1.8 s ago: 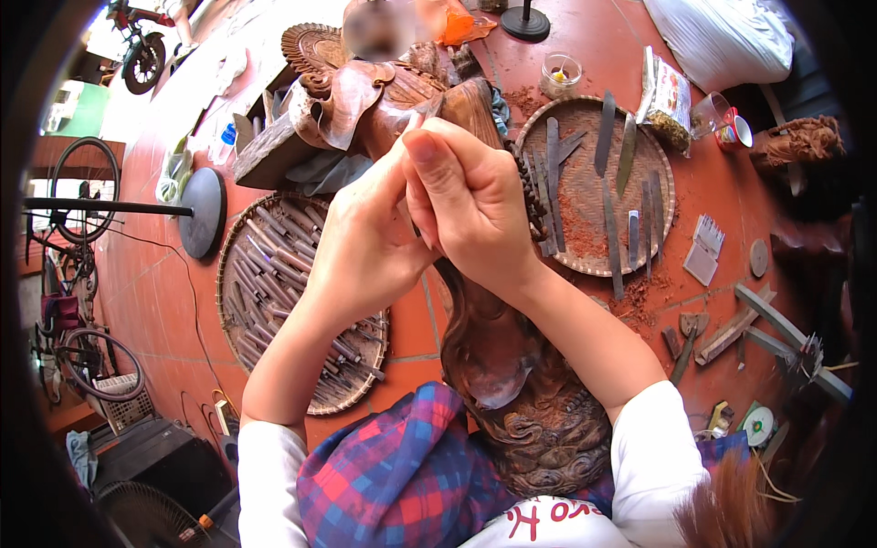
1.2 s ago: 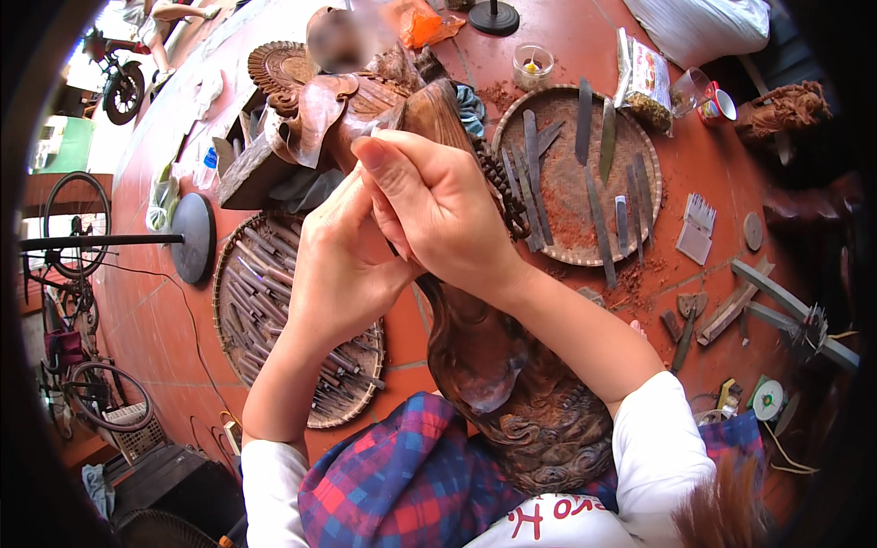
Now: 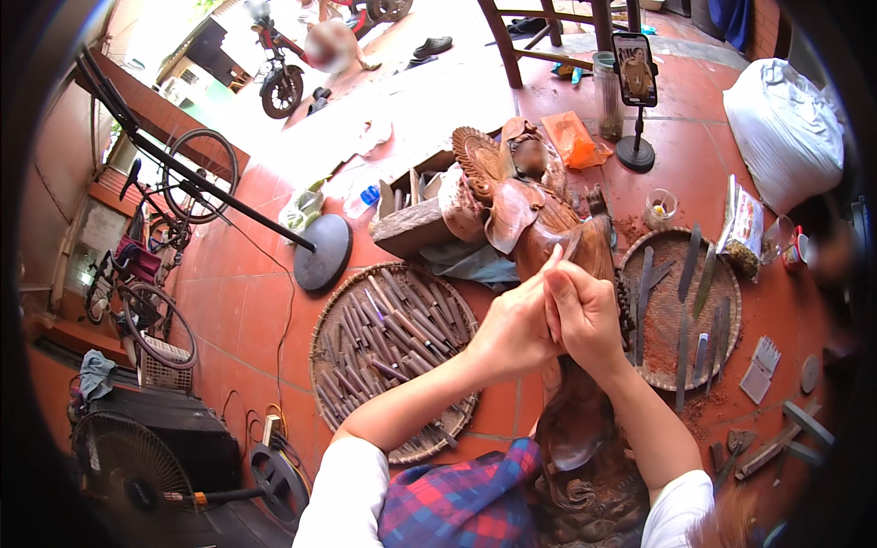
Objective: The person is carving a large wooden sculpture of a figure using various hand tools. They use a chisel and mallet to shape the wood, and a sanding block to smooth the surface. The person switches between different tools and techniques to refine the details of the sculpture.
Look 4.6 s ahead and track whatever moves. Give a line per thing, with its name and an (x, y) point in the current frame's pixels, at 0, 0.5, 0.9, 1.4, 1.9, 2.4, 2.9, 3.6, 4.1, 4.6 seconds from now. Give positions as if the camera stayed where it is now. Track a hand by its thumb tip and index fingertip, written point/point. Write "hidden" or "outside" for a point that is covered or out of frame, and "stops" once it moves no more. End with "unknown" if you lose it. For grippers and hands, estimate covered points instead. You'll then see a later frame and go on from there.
flat steel scraper blade: (569, 249) (580, 295) (591, 251) (576, 315) (577, 279) (577, 246) stops
left hand: (565, 327)/(565, 297) (585, 317)/(582, 337) (570, 317)/(566, 300) (564, 339)/(558, 317) (565, 343)/(559, 304) (565, 342)/(567, 305) (559, 343)/(565, 314) (559, 342)/(560, 309) (563, 343)/(570, 296) (556, 347)/(564, 308)
right hand: (547, 274)/(541, 299) (583, 292)/(565, 257) (576, 268)/(572, 272) (569, 255)/(555, 290) (557, 260)/(550, 294) (553, 261)/(544, 294) (559, 270)/(541, 290) (566, 269)/(548, 291) (560, 264)/(540, 284) (552, 277)/(539, 303)

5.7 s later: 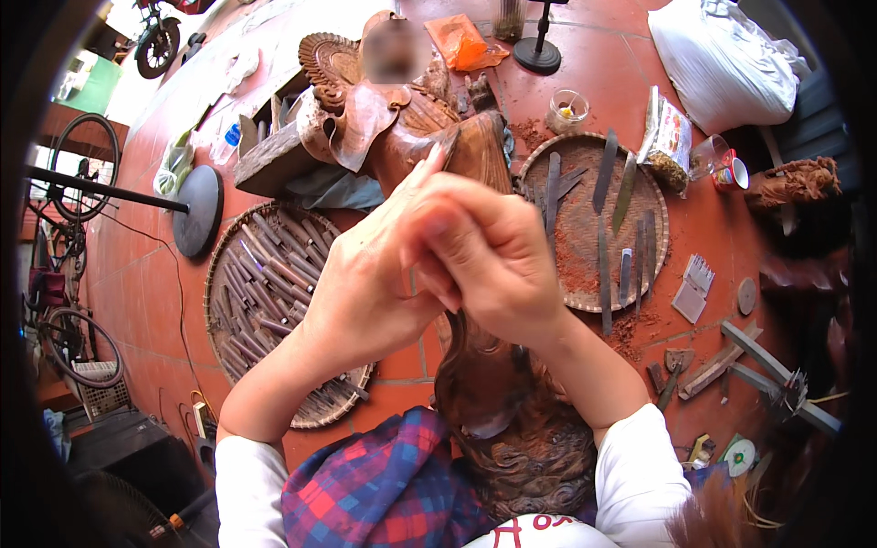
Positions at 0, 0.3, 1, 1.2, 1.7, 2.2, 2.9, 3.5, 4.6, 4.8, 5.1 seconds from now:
flat steel scraper blade: (447, 145) (481, 251) (424, 280) (423, 272) (443, 149) (451, 141) (453, 142) stops
left hand: (441, 279)/(452, 196) (465, 293)/(469, 272) (468, 272)/(462, 217) (459, 281)/(456, 213) (454, 286)/(454, 199) (440, 279)/(454, 210) (416, 272)/(429, 208) (420, 273)/(435, 210) (432, 272)/(448, 207) (431, 273)/(443, 209) (430, 270)/(436, 202)
right hand: (426, 204)/(411, 253) (508, 177)/(449, 235) (415, 192)/(417, 255) (417, 194)/(410, 242) (419, 188)/(409, 236) (414, 198)/(397, 237) (409, 186)/(397, 226) (407, 216)/(389, 234) (411, 208)/(400, 245) (409, 190)/(396, 229) (433, 170)/(397, 209)

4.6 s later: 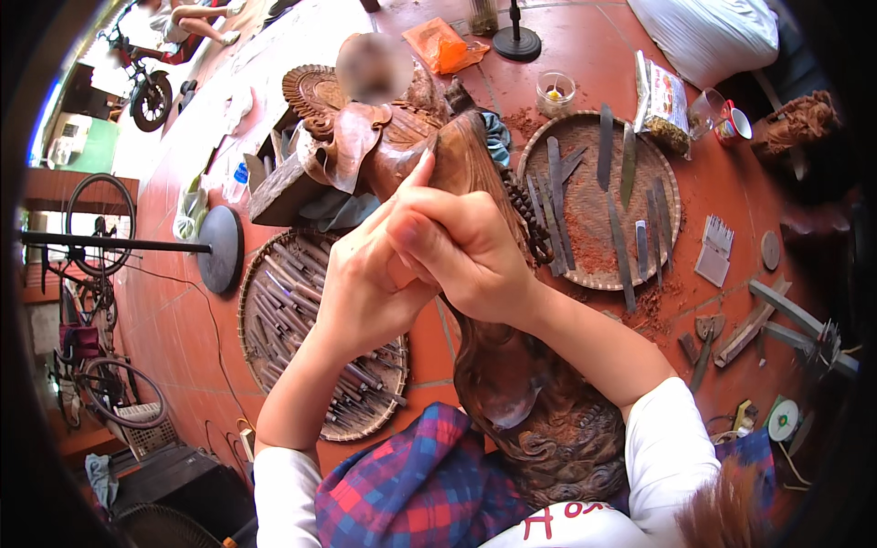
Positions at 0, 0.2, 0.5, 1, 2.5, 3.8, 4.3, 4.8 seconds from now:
flat steel scraper blade: (430, 145) (435, 147) (435, 146) (436, 144) (422, 272) (622, 298) (588, 300) (578, 290)
left hand: (436, 273)/(440, 210) (436, 275)/(436, 213) (435, 272)/(430, 207) (425, 267)/(423, 215) (446, 279)/(444, 202) (411, 269)/(408, 263) (459, 316)/(448, 299) unknown
right hand: (390, 220)/(393, 253) (390, 204)/(389, 239) (408, 181)/(386, 221) (405, 199)/(382, 224) (397, 221)/(401, 256) (628, 271)/(588, 276) (525, 288)/(537, 293) (518, 285)/(528, 284)

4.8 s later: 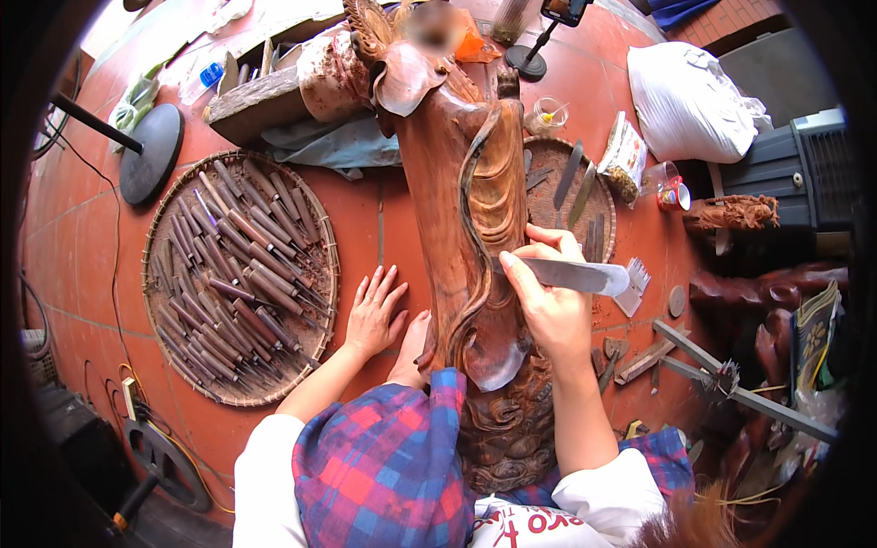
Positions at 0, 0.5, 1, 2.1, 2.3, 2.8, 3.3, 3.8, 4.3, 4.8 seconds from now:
flat steel scraper blade: (565, 275) (569, 266) (578, 259) (564, 257) (567, 262) (581, 259) (599, 259) (569, 248) (573, 235) (569, 242)
right hand: (513, 260)/(518, 262) (520, 253)/(524, 258) (519, 255)/(523, 256) (513, 252)/(526, 251) (514, 254)/(524, 251) (526, 252)/(530, 245) (545, 253)/(550, 244) (519, 251)/(522, 246) (523, 245)/(525, 240) (521, 252)/(522, 247)

